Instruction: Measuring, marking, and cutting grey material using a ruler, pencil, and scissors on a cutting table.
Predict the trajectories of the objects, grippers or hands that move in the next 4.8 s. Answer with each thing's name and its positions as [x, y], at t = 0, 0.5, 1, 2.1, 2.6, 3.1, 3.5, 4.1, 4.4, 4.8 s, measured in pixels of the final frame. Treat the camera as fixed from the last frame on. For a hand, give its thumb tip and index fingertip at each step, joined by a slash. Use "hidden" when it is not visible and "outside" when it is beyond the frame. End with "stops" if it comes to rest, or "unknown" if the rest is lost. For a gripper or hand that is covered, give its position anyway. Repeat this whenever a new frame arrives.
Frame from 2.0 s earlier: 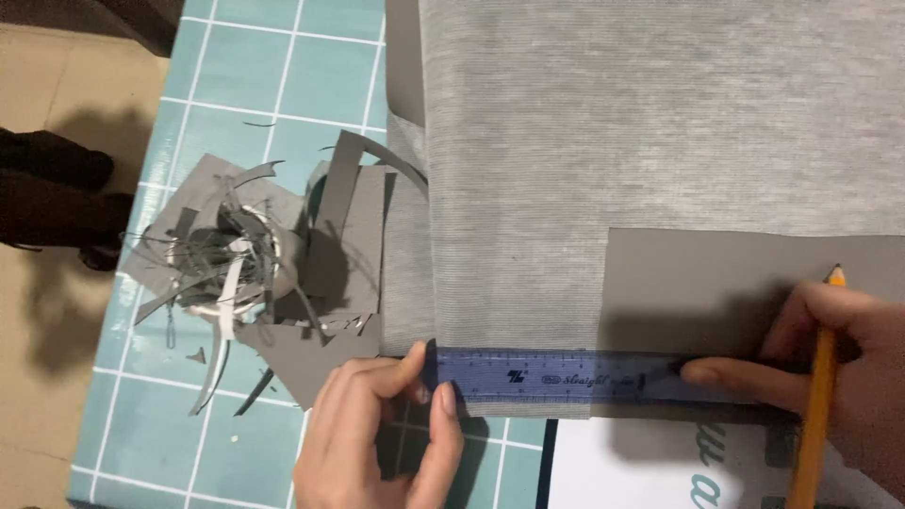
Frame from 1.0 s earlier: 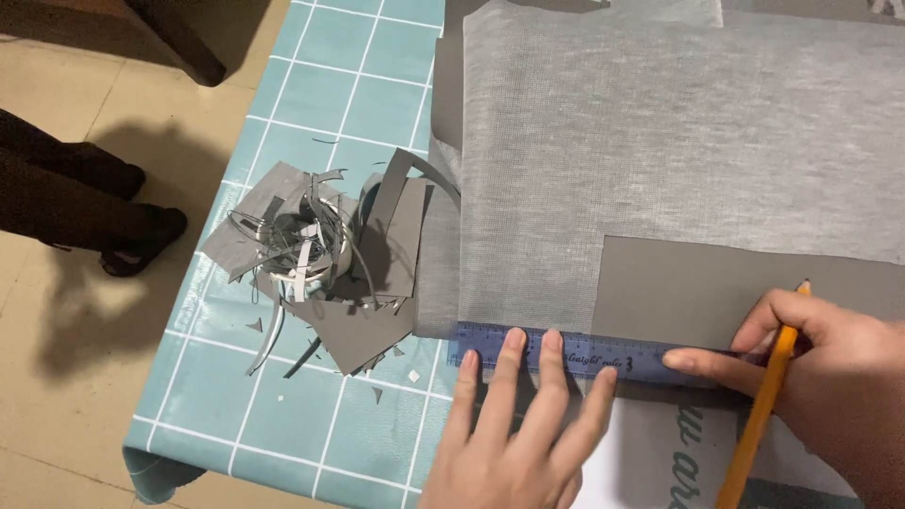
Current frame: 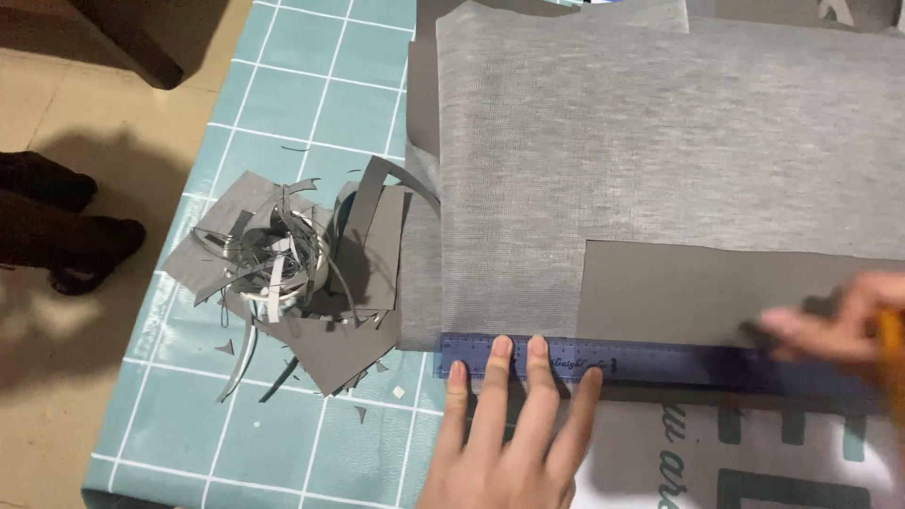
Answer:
blue plastic ruler: [665, 366] [648, 367] [680, 368] [690, 367] [716, 367] [737, 364] [752, 364] [630, 357] [622, 354] [667, 364]
orange pencil: [892, 368] [712, 307] [649, 286] [658, 286] [677, 272] [698, 278] [710, 300] [725, 313] [685, 294] [645, 288]
left hand: [569, 422]/[595, 368] [568, 411]/[598, 360] [567, 394]/[582, 377] [559, 397]/[585, 378] [558, 403]/[592, 359] [561, 403]/[590, 354] [562, 407]/[589, 355] [571, 407]/[592, 358] [563, 414]/[587, 355] [551, 408]/[566, 373]
right hand: [773, 323]/[850, 350] [574, 277]/[597, 316] [477, 291]/[536, 327] [496, 295]/[561, 320] [514, 299]/[574, 319] [534, 294]/[601, 315] [558, 298]/[628, 321] [618, 297]/[679, 320] [582, 277]/[626, 335] [468, 288]/[541, 325]

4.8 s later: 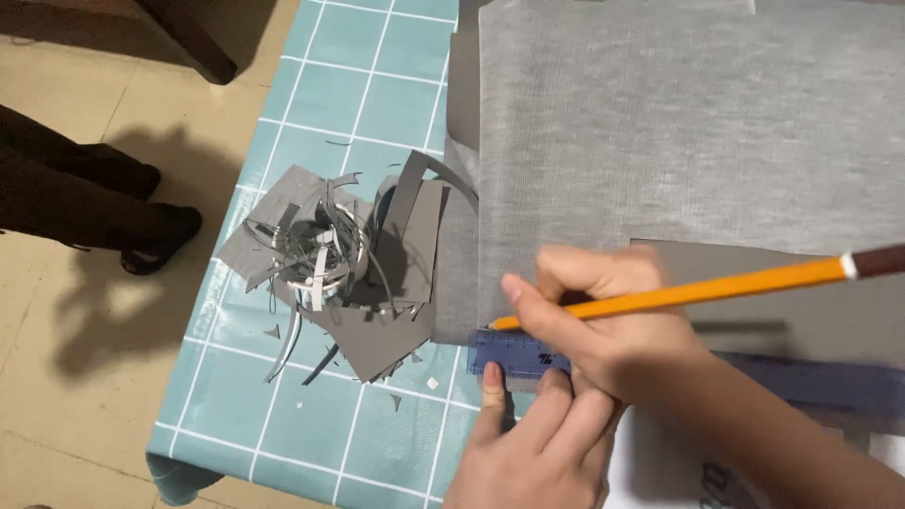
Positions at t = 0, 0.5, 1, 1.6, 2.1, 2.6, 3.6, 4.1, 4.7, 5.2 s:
blue plastic ruler: [721, 373] [735, 369] [777, 376] [746, 449] outside outside outside outside outside hidden
orange pencil: [700, 291] [696, 304] [722, 248] [772, 433] outside outside outside outside outside hidden
orange-handled scissors: hidden hidden hidden hidden hidden outside outside outside outside [706, 243]
left hand: [592, 412]/[610, 377] [585, 415]/[610, 374] [606, 432]/[632, 366] [556, 507]/[623, 456] [535, 378]/[576, 362] [458, 317]/[489, 290] [582, 383]/[615, 369] [585, 383]/[584, 363] [557, 401]/[586, 389] [562, 387]/[605, 392]
right hand: [509, 285]/[586, 327] [517, 297]/[591, 326] [564, 284]/[599, 319] [720, 450]/[789, 459] outside outside outside unknown

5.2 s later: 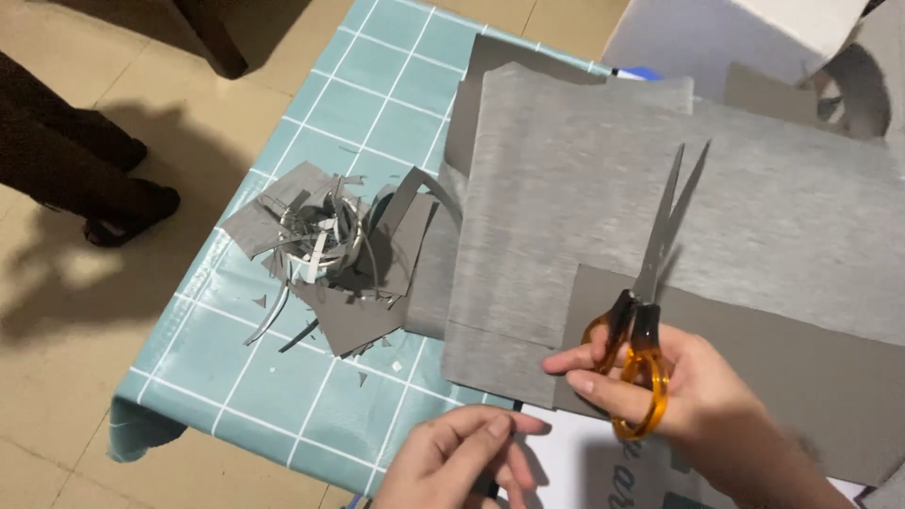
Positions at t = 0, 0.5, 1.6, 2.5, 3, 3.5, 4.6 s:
orange-handled scissors: [643, 304] [643, 298] [662, 319] [651, 318] [646, 315] [670, 313] [744, 396]
large light grey fabric sheet: [665, 205] [661, 209] [693, 208] [669, 212] [677, 210] [669, 202] [640, 202]
small dark grey rectangular piece: [407, 245] [407, 245] [422, 231] [357, 363] [517, 382] [370, 339] [342, 345]
left hand: [507, 415]/[545, 425] [505, 397]/[540, 413] [403, 302]/[402, 281] [296, 405]/[302, 399] [476, 374]/[470, 367] [339, 359]/[337, 349] [547, 395]/[539, 453]
right hand: [580, 376]/[591, 361] [581, 374]/[596, 362] [598, 390]/[607, 380] [591, 389]/[598, 380] [585, 385]/[594, 376] [601, 380]/[611, 370] [774, 425]/[795, 445]

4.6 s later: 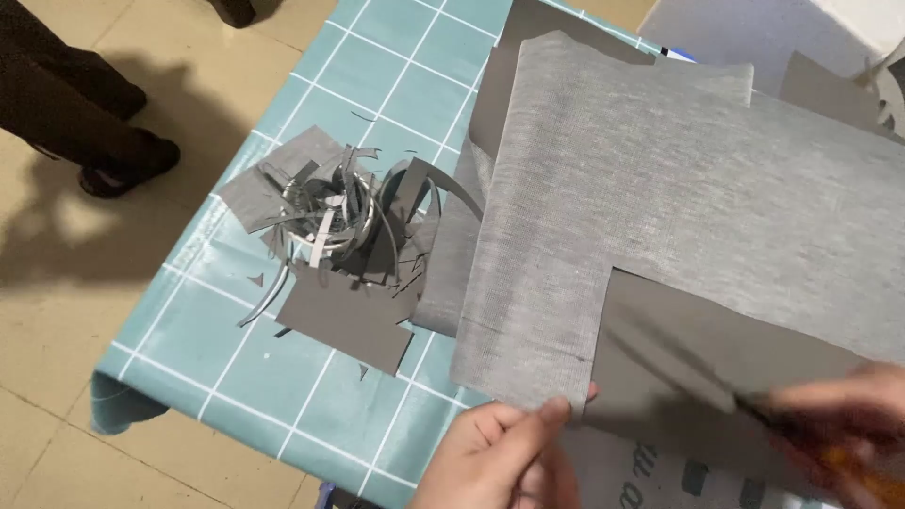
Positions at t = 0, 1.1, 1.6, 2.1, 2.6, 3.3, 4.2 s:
orange-handled scissors: [756, 407] [693, 400] [692, 398] [691, 395] [665, 387] [661, 382] [643, 384]
right hand: [785, 440]/[804, 461] [740, 433]/[771, 396] [739, 438]/[782, 388] [754, 439]/[796, 409] [708, 432]/[766, 403] [698, 432]/[764, 411] [684, 422]/[746, 403]

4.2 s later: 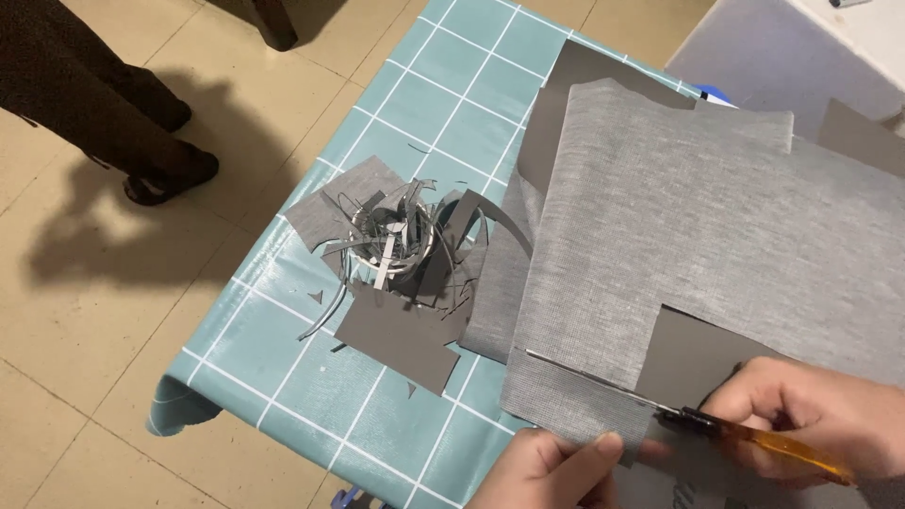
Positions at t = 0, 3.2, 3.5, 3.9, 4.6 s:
orange-handled scissors: [682, 418] hidden [827, 483] [891, 489] outside
large light grey fabric sheet: [714, 233] [870, 319] outside outside [904, 279]
left hand: [625, 434]/[603, 504] [529, 424]/[510, 327] [580, 426]/[607, 359] [578, 410]/[608, 351] [775, 390]/[693, 391]
right hand: [725, 459]/[788, 444] outside [649, 439]/[720, 463] [681, 423]/[753, 469] [776, 446]/[799, 472]

